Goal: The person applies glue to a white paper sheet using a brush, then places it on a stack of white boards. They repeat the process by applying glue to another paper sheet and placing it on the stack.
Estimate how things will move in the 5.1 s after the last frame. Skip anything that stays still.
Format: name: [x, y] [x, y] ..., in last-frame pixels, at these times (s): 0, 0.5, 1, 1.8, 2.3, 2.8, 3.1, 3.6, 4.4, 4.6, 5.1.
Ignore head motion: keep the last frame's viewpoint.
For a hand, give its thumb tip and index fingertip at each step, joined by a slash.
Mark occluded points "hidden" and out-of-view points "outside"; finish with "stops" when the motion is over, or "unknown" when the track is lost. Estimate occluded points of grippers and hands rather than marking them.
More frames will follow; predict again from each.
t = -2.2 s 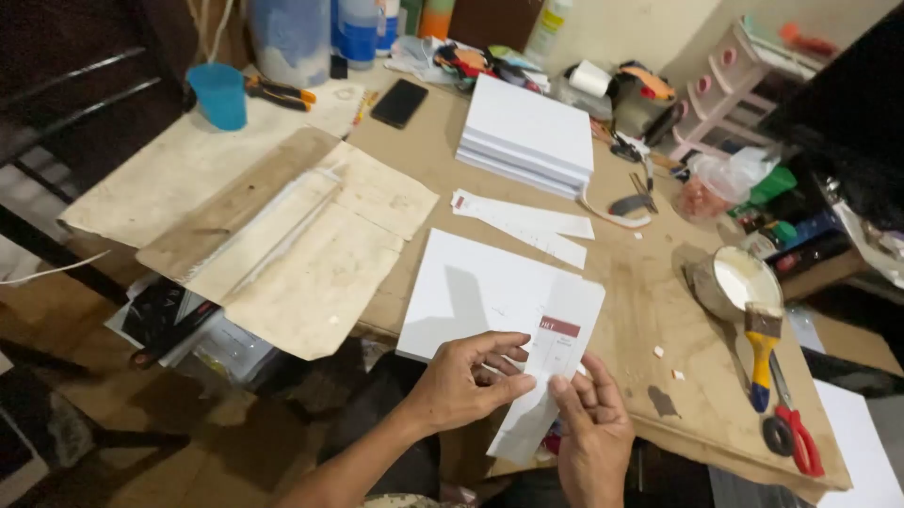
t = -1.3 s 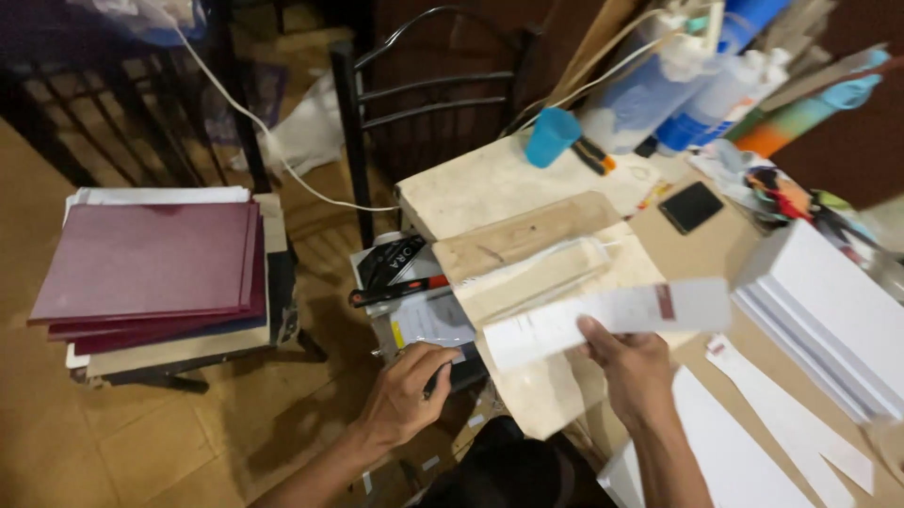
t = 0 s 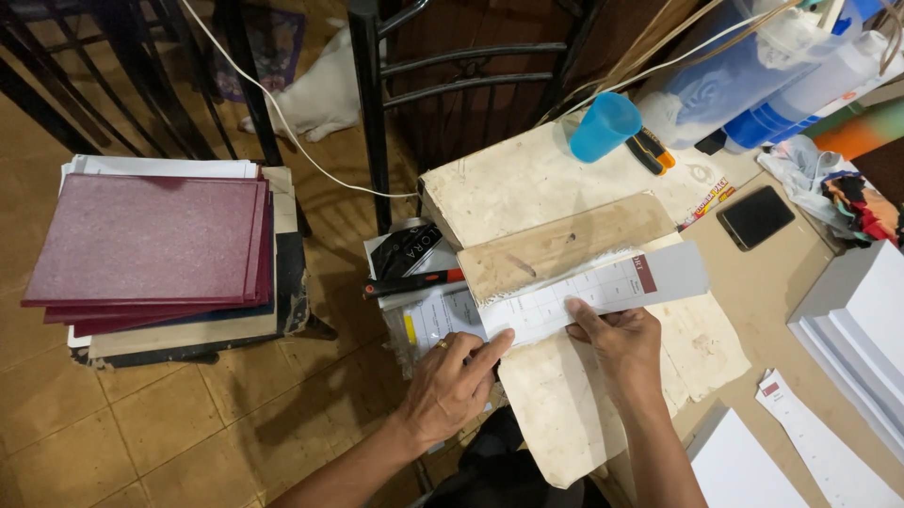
white paper strip with maroon label: [593, 295] [593, 297] [582, 295] [563, 301] [561, 301] [563, 299] [561, 302] [560, 298] [559, 295] [567, 291] [572, 285]
left hand: [479, 358]/[508, 334] [474, 356]/[506, 331] [472, 357]/[503, 332] [475, 350]/[508, 330] [495, 351]/[514, 342] [491, 343]/[508, 336] [497, 346]/[505, 335] [490, 341]/[509, 330] [473, 352]/[513, 326] [477, 343]/[514, 324] [484, 368]/[521, 311]
right hand: [570, 301]/[581, 289] [572, 305]/[581, 292] [573, 298]/[586, 301] [641, 266]/[653, 260] [638, 267]/[653, 257] [639, 263]/[652, 261] [639, 266]/[653, 260] [640, 263]/[653, 259] [647, 246]/[669, 253] [686, 247]/[687, 255] outside

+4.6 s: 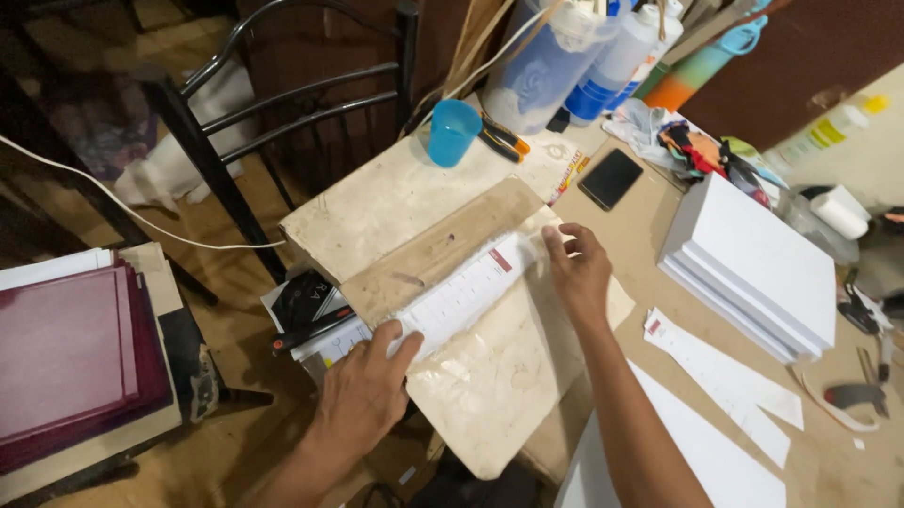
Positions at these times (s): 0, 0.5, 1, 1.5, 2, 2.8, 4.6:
white paper block with handwriting: [692, 452] [692, 452] [692, 452] outside outside stops
left hand: [382, 373]/[412, 344] [390, 398]/[410, 332] outside outside/[610, 507] outside outside/[503, 507] unknown
right hand: [548, 228]/[555, 234] outside outside outside outside outside outside

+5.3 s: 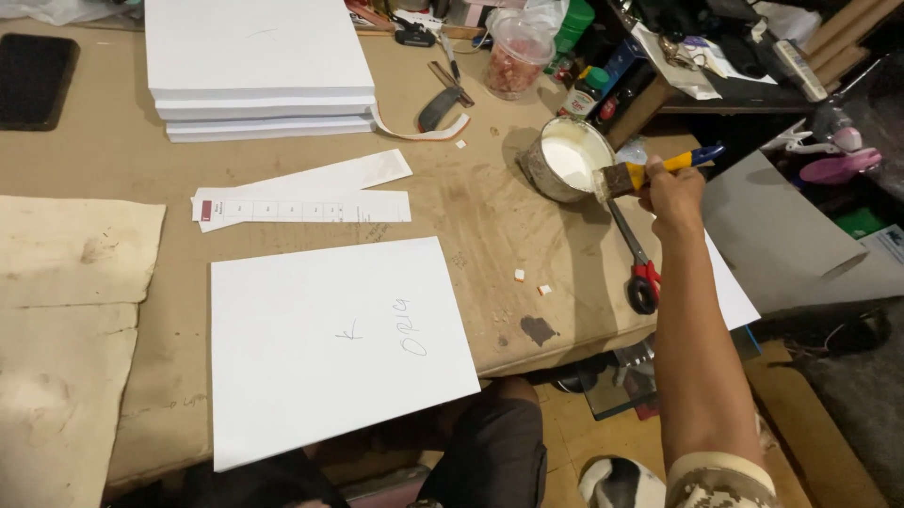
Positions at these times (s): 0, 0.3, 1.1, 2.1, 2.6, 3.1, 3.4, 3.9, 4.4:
white paper block with handwriting: [339, 344] [339, 344] [352, 338] [343, 354] [345, 353] [357, 352] [355, 358] [370, 350] [376, 350]
brush with yellow and blue handle: [658, 168] [654, 203] [510, 364] [446, 493] [516, 453] [445, 502] [554, 432] [530, 483] [504, 445]
right hand: [656, 159]/[654, 171] [659, 193]/[662, 205] [533, 352]/[498, 329] [441, 506]/[434, 470] [500, 463]/[496, 444] outside/[423, 490] [536, 436]/[536, 420] [512, 487]/[513, 470] [488, 450]/[494, 435]

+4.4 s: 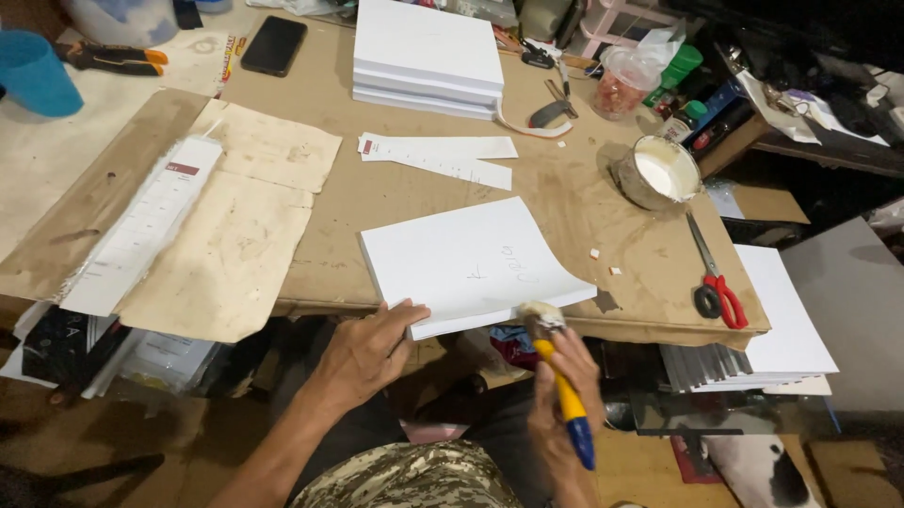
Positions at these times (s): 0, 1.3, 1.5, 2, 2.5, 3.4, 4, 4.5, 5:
brush with yellow and blue handle: [558, 378] [551, 381] [475, 417] [509, 399] [508, 418] [636, 345] [671, 317] [714, 319] [684, 345]
left hand: [403, 340]/[424, 312] [411, 352]/[429, 323] [408, 355]/[428, 324] [403, 341]/[429, 325] [404, 355]/[426, 321] [383, 347]/[416, 318] [373, 345]/[393, 308] [381, 343]/[389, 307] [386, 339]/[393, 309]
right hand: [545, 370]/[553, 358] [544, 373]/[542, 359] [464, 412]/[463, 393] [503, 393]/[505, 373] [502, 415]/[505, 401] [614, 336]/[612, 328] [666, 313]/[672, 297] [717, 316]/[712, 301] [670, 339]/[680, 330]

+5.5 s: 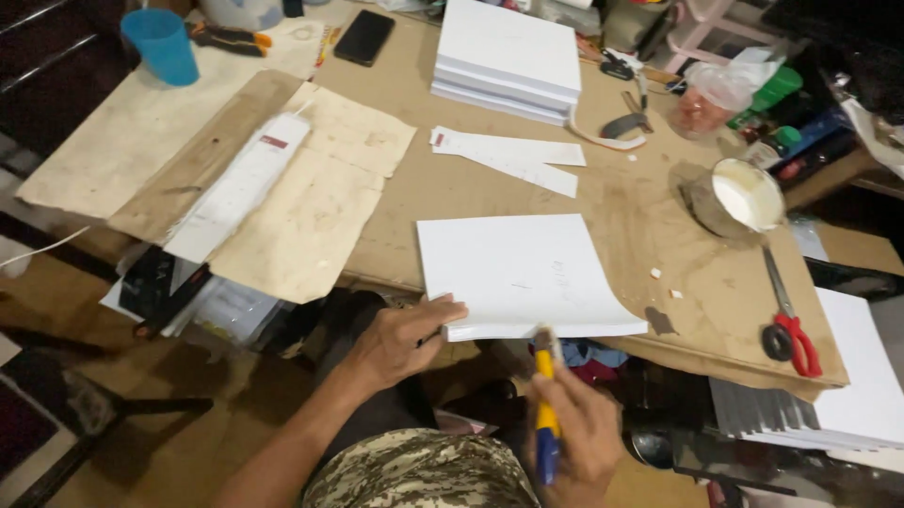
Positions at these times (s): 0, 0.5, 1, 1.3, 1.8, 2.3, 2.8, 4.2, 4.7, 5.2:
white paper block with handwriting: [520, 279] [530, 280] [546, 285] [549, 285] [523, 276] [524, 270] [519, 268] [525, 259] [523, 260] [520, 266]
brush with yellow and blue handle: [545, 399] [500, 422] [474, 458] [558, 447] [787, 433] [774, 259] [766, 266] stops
left hand: [436, 334]/[461, 311] [484, 346]/[499, 326] [515, 347]/[528, 331] [513, 347]/[534, 331] [439, 302]/[455, 299] [419, 296]/[446, 285] [414, 291]/[442, 281] [424, 293]/[441, 268] [421, 294]/[440, 270] [415, 301]/[438, 273]
right hand: [524, 394]/[542, 376] [488, 449]/[484, 412] [449, 457]/[459, 441] [539, 462]/[552, 423] [797, 427]/[803, 413] [783, 267]/[776, 263] [605, 393]/[625, 354] [625, 373]/[667, 336] [606, 361]/[638, 333] [660, 394]/[687, 368]

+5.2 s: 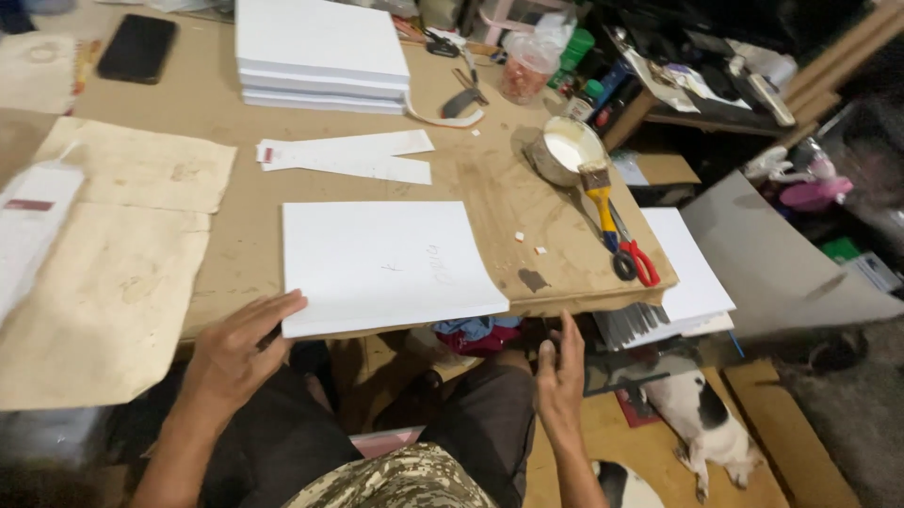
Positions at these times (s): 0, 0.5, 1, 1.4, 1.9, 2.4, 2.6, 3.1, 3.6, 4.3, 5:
small white fabric piece with orange edge: [540, 250] [540, 250] [540, 250] [540, 250] [525, 279] [506, 318] [490, 351] [481, 368] [494, 348] [482, 336] [480, 337]
left hand: [284, 340]/[301, 302] [270, 347]/[288, 303] [279, 343]/[294, 304] [257, 358]/[287, 308] [268, 396]/[294, 355] [452, 367]/[452, 339] [483, 357]/[488, 354] [480, 373]/[486, 377] [457, 401]/[455, 384] [450, 411]/[452, 400] [448, 410]/[450, 399]
right hand: [548, 344]/[564, 312] [611, 353]/[601, 328] [645, 285]/[651, 289] [592, 286]/[612, 263] [548, 249]/[553, 214] [519, 318]/[518, 277] [502, 350]/[502, 311] [486, 382]/[501, 344] [506, 354]/[530, 330] [495, 340]/[515, 319] [493, 341]/[513, 322]

